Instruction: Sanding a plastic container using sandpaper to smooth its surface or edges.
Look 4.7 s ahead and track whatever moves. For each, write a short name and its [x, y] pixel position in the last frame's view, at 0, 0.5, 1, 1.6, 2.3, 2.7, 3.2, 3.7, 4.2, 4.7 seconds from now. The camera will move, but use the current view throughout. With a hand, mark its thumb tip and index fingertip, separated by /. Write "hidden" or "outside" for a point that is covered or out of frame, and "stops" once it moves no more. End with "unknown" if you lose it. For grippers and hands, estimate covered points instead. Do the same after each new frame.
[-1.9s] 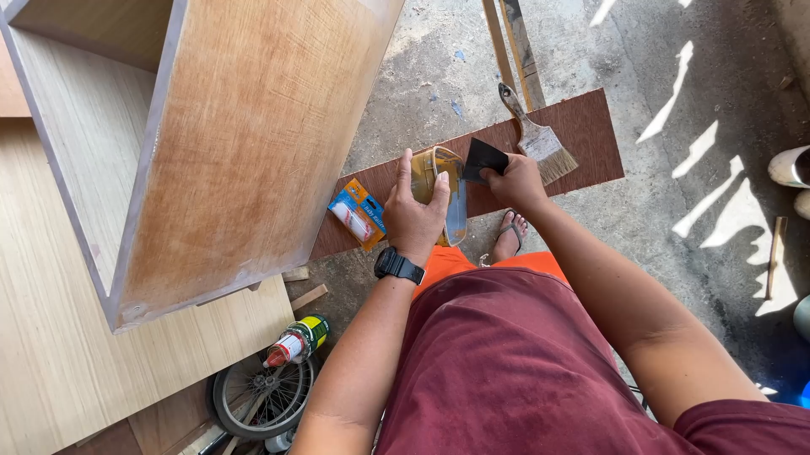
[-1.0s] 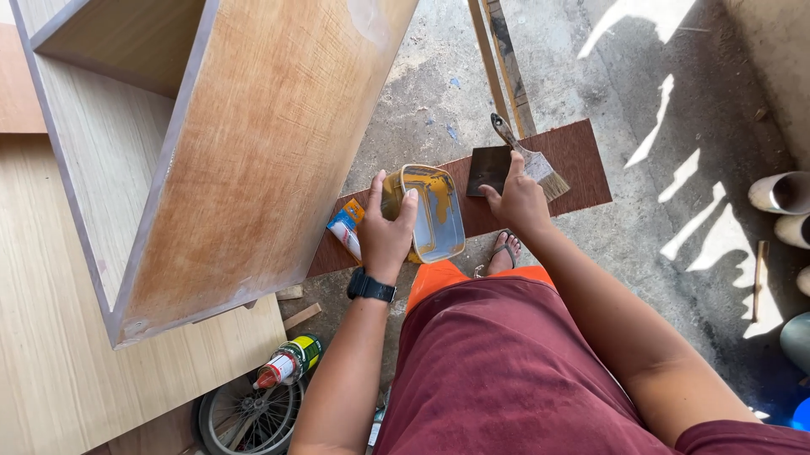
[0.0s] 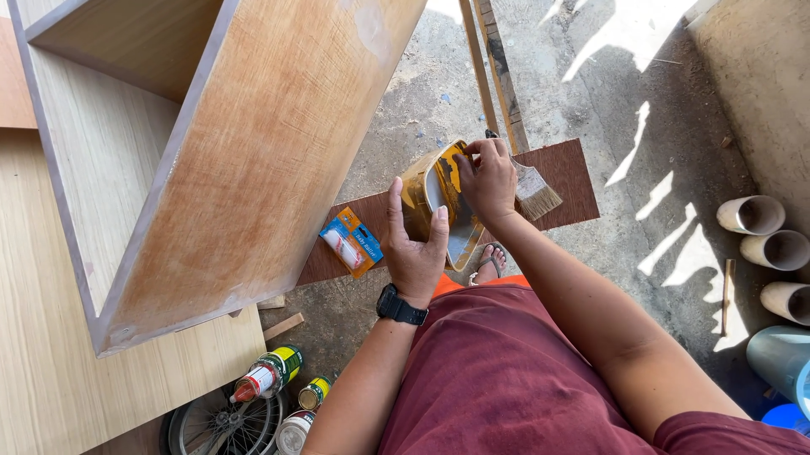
yellow-stained plastic container: [442, 202] [441, 203] [442, 203] [440, 205] [417, 203] [408, 213] [413, 223] [417, 224] [410, 223] [411, 219]
left hand: [441, 208]/[395, 178] [446, 213]/[400, 181] [453, 216]/[407, 184] [448, 214]/[404, 184] [410, 209]/[369, 184] [408, 213]/[365, 186] [414, 217]/[376, 186] [419, 217]/[381, 183] stops
right hand: [456, 157]/[469, 153] [460, 158]/[466, 162] [462, 157]/[468, 158] [461, 165]/[462, 167] [461, 129]/[460, 99] [477, 175]/[469, 187] [467, 153]/[470, 132] [436, 197]/[440, 197] [468, 153]/[473, 172] [432, 194]/[446, 175]

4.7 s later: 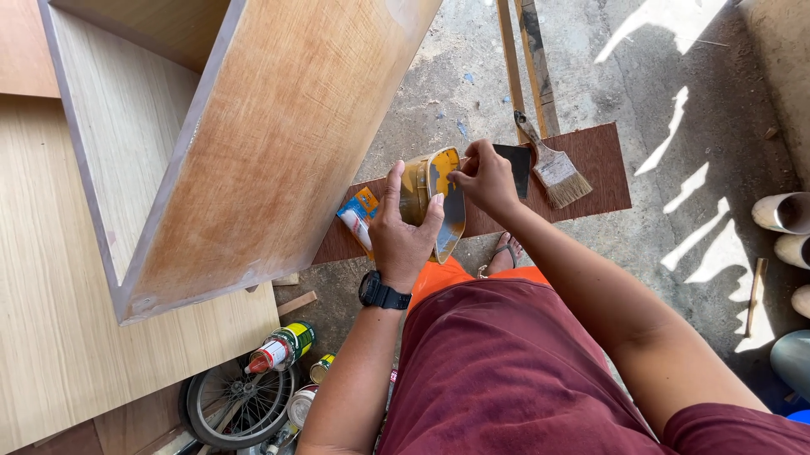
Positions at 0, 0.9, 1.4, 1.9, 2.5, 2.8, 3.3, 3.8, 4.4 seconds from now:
yellow-stained plastic container: [432, 202] [425, 204] [418, 197] [420, 213] [369, 208] [362, 209] [358, 212] [360, 211] [371, 207]
black square sandpaper sheet: [510, 169] [510, 169] [509, 175] [508, 186] [440, 195] [437, 145] [441, 153] [445, 160] [484, 224]
left hand: [437, 196]/[398, 158] [433, 191]/[400, 155] [431, 183]/[382, 151] [429, 207]/[383, 168] [366, 205]/[310, 180] [360, 205]/[303, 182] [355, 206]/[299, 184] [357, 205]/[302, 183] [368, 203]/[313, 177]
right hand: [453, 177]/[469, 157] [491, 159]/[492, 163] [487, 212]/[489, 168] [487, 187]/[492, 168] [446, 198]/[437, 196] [458, 151]/[448, 139] [457, 146]/[453, 141] [462, 179]/[448, 163] [496, 249]/[480, 230]

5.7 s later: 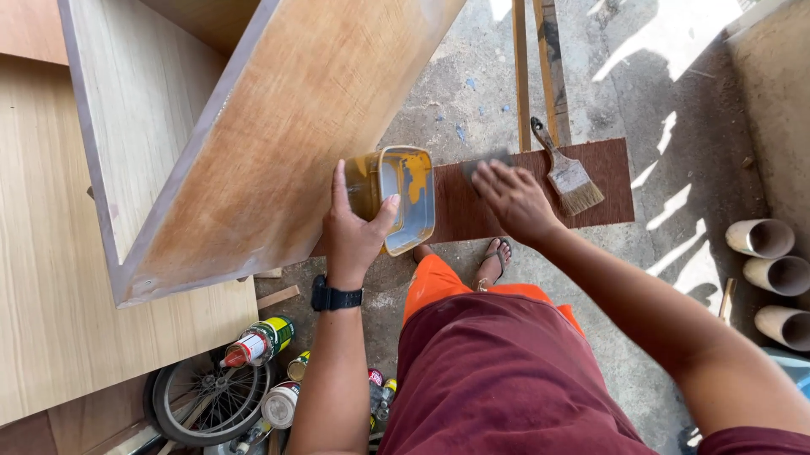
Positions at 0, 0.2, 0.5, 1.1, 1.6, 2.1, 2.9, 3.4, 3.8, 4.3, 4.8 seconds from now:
yellow-stained plastic container: [392, 197] [417, 194] [459, 190] [476, 185] [474, 182] [471, 182] [477, 180] stops
black square sandpaper sheet: [485, 171] [507, 179] [519, 203] [497, 192] [493, 188] [505, 191] [505, 212] [508, 198] [507, 205] [509, 175] [524, 169]
left hand: [395, 195]/[338, 159] [421, 193]/[370, 150] [470, 201]/[435, 141] [491, 182]/[462, 134] [491, 177]/[459, 131] [486, 171]/[452, 128] [500, 179]/[450, 134] stops
right hand: [491, 197]/[475, 177] [509, 208]/[494, 189] [530, 199]/[530, 189] [495, 190]/[508, 179] [498, 187]/[509, 180] [509, 194]/[506, 168] [505, 200]/[504, 191] [511, 188]/[512, 173] [502, 192]/[508, 175] [512, 166]/[509, 149] [532, 161]/[537, 137]

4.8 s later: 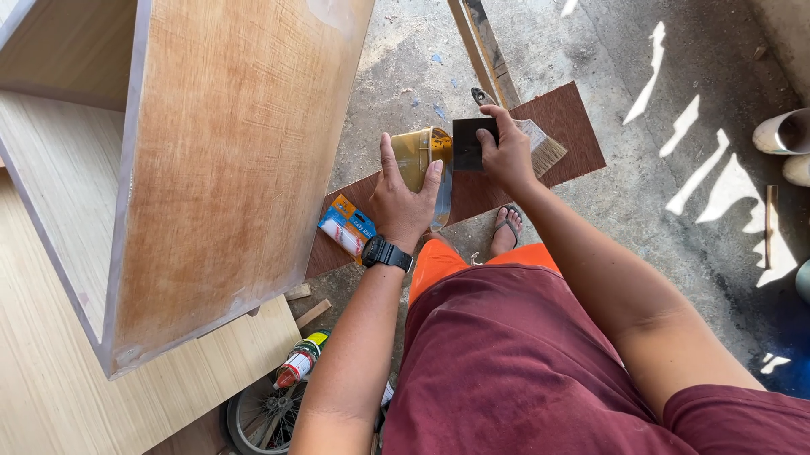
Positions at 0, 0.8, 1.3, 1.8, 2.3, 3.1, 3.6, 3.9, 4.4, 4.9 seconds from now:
black square sandpaper sheet: [475, 144] [468, 160] [464, 163] [461, 172] [460, 186] [468, 197] [489, 153] [480, 162] stops
left hand: [438, 166]/[382, 135] [437, 161]/[381, 132] [436, 163]/[380, 133] [437, 163]/[381, 134] [439, 164]/[381, 136] [430, 158]/[373, 133] [427, 160]/[375, 130] [405, 162]/[366, 123] [413, 166]/[378, 121] [407, 161]/[375, 120]
right hand: [482, 133]/[481, 108] [467, 160]/[472, 154] [465, 167]/[471, 163] [463, 175]/[468, 171] [461, 191]/[466, 186] [468, 201]/[474, 199] [494, 153]/[504, 154] [488, 181]/[510, 187] [435, 217]/[431, 204] [425, 220]/[432, 213]

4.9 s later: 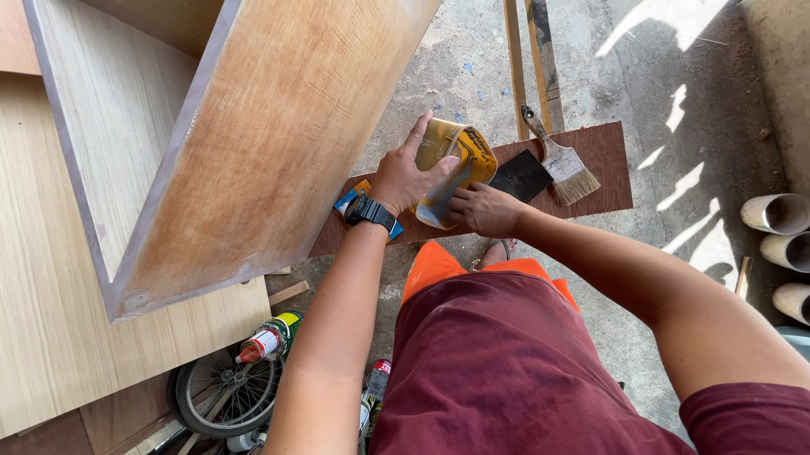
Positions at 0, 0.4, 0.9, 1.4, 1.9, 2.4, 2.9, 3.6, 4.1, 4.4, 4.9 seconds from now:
yellow-stained plastic container: [454, 168] [455, 169] [451, 169] [425, 172] [428, 170] [432, 170] [439, 179] stops
black square sandpaper sheet: [521, 178] [521, 178] [521, 178] [521, 178] [521, 178] [511, 177] [490, 219] stops
left hand: [456, 160]/[431, 112] [457, 165]/[435, 115] [446, 151]/[416, 116] [437, 160]/[384, 134] [447, 161]/[392, 131] [450, 160]/[394, 128] [460, 160]/[411, 134] [457, 168]/[415, 134] stops
right hand: [449, 221]/[456, 216] [452, 204]/[455, 204] [500, 151]/[498, 165] [478, 174]/[471, 172] [472, 174]/[469, 170] [515, 185]/[508, 155] [484, 210]/[480, 201] [480, 208]/[476, 200] stops

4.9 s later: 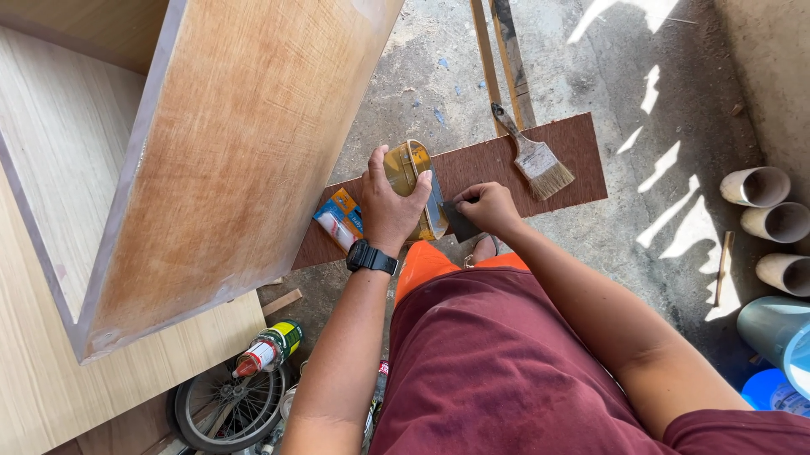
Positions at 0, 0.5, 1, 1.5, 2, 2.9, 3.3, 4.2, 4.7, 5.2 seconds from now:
black square sandpaper sheet: [462, 220] [462, 218] [458, 214] [459, 218] [454, 217] [455, 214] [454, 216] [450, 214] stops
right hand: [458, 206]/[454, 200] [460, 204]/[455, 198] [456, 200]/[452, 194] [459, 207]/[454, 201] [457, 206]/[454, 201] [457, 201]/[453, 195] [454, 200]/[451, 194] [452, 196]/[450, 189] stops

